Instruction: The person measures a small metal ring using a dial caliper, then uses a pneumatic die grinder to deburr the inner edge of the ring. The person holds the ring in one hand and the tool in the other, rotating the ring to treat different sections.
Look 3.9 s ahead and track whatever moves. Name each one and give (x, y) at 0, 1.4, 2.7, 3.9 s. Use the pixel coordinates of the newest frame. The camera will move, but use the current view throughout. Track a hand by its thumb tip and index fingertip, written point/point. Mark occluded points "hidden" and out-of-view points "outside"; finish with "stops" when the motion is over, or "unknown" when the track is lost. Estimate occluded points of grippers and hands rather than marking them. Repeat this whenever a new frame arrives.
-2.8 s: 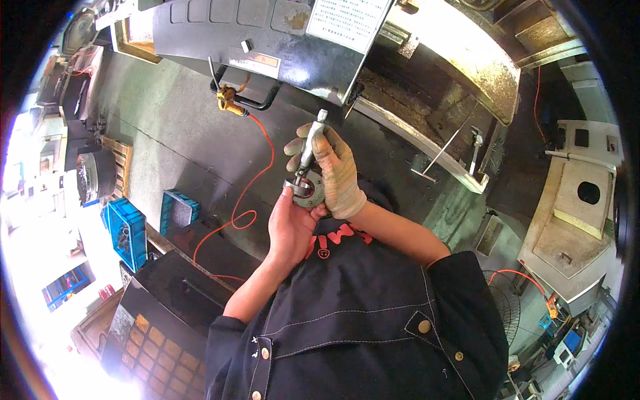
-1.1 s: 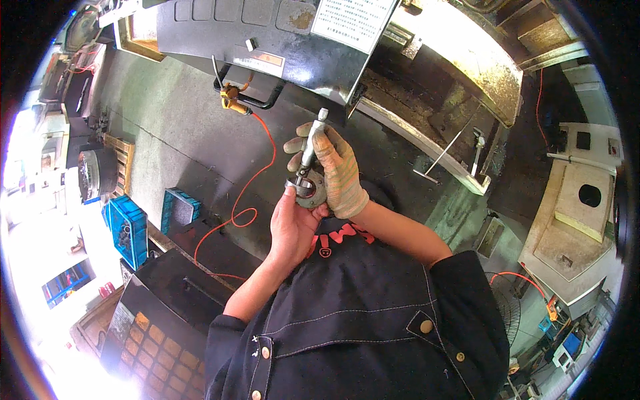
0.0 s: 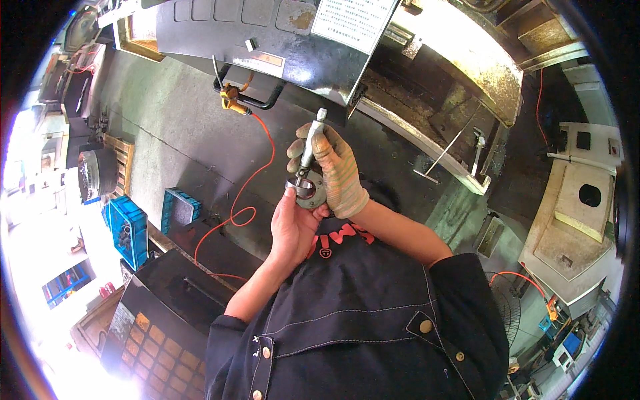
silver micrometer with dark frame: (306, 161) (307, 161) (297, 165) (256, 186)
small metal ring: (298, 185) (299, 186) (291, 188) (259, 205)
left hand: (287, 187)/(308, 176) (289, 187)/(311, 177) (278, 187)/(303, 177) (250, 203)/(268, 196)
right hand: (320, 136)/(303, 135) (319, 137)/(304, 136) (307, 138)/(297, 138) (257, 166)/(259, 160)

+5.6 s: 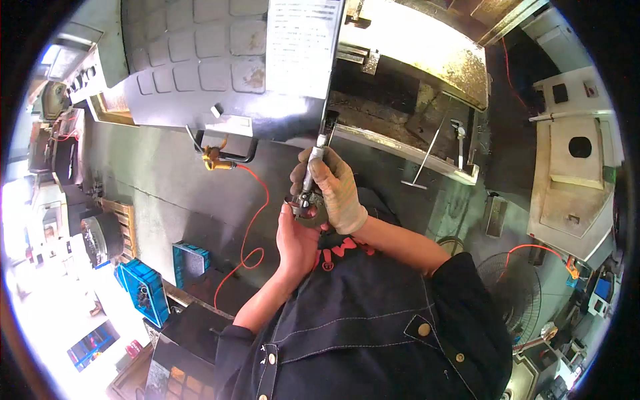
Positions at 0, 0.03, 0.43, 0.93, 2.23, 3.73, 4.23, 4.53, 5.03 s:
silver micrometer with dark frame: (309, 181) (312, 178) (333, 152) (332, 146) (297, 165) (297, 170) stops
small metal ring: (298, 205) (300, 203) (318, 186) (319, 180) (288, 195) (290, 199) stops
left hand: (280, 207)/(302, 196) (282, 204)/(304, 193) (300, 186)/(322, 172) (301, 181)/(324, 168) (281, 198)/(294, 187) (275, 199)/(293, 184) (271, 200)/(293, 190) stops
right hand: (316, 162)/(304, 160) (319, 156)/(307, 155) (338, 128)/(322, 134) (337, 122)/(321, 129) (300, 142)/(289, 145) (300, 147)/(290, 150) (299, 149)/(289, 150) stops

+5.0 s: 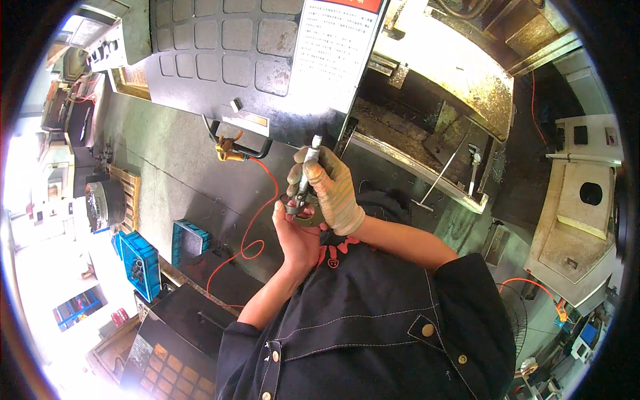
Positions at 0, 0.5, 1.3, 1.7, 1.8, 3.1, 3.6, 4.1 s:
silver micrometer with dark frame: (304, 181) (308, 178) (308, 180) (306, 181) (306, 179) (486, 142) hidden hidden
small metal ring: (292, 205) (294, 201) (296, 204) (291, 207) (291, 208) (348, 190) hidden hidden
left hand: (274, 204)/(297, 197) (286, 203)/(300, 188) (279, 203)/(300, 190) (276, 198)/(296, 190) (275, 199)/(296, 192) (358, 196)/(357, 194) (507, 236)/(510, 222) (478, 198)/(462, 182)
right hand: (309, 162)/(300, 160) (314, 158)/(305, 155) (315, 159)/(304, 156) (308, 161)/(302, 157) (308, 161)/(301, 156) (485, 131)/(484, 132) (455, 173)/(456, 176) (462, 175)/(468, 168)

